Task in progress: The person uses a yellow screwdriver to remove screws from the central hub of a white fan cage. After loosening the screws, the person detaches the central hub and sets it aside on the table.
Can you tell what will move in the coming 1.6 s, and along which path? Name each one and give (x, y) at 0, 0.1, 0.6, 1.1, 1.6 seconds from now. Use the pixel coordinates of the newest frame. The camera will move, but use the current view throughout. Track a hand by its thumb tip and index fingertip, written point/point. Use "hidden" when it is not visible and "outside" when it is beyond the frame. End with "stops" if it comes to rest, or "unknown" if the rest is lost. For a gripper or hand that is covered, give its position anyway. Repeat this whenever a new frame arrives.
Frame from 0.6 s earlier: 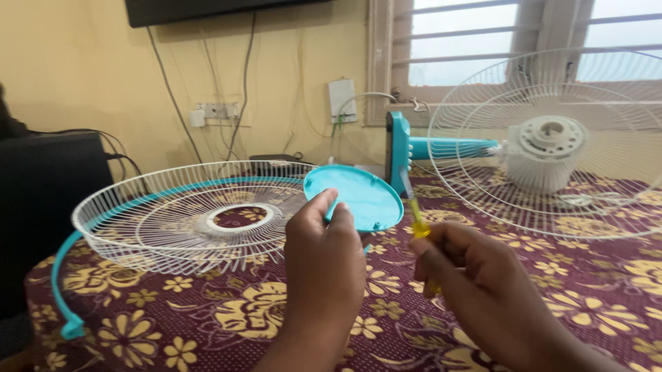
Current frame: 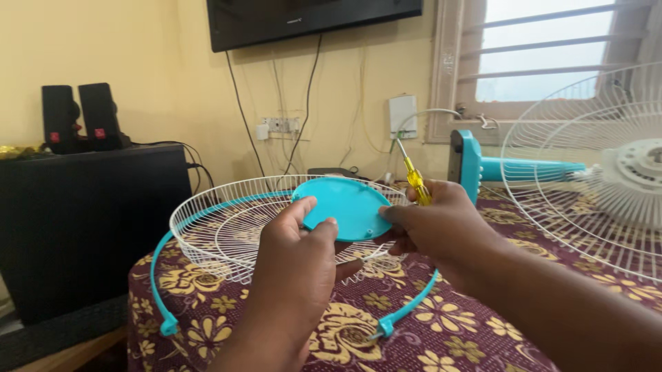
turquoise round hub cap: (342, 208) (337, 207) (338, 220) (323, 236) (321, 243)
yellow screwdriver: (416, 181) (406, 176) (388, 187) (365, 202) (353, 204)
left hand: (333, 218)/(317, 199) (322, 222)/(300, 204) (345, 270)/(293, 230) (352, 285)/(294, 244) (351, 285)/(292, 240)
right hand: (381, 207)/(392, 211) (376, 203)/(385, 206) (370, 209)/(373, 213) (350, 227)/(354, 230) (343, 228)/(357, 226)

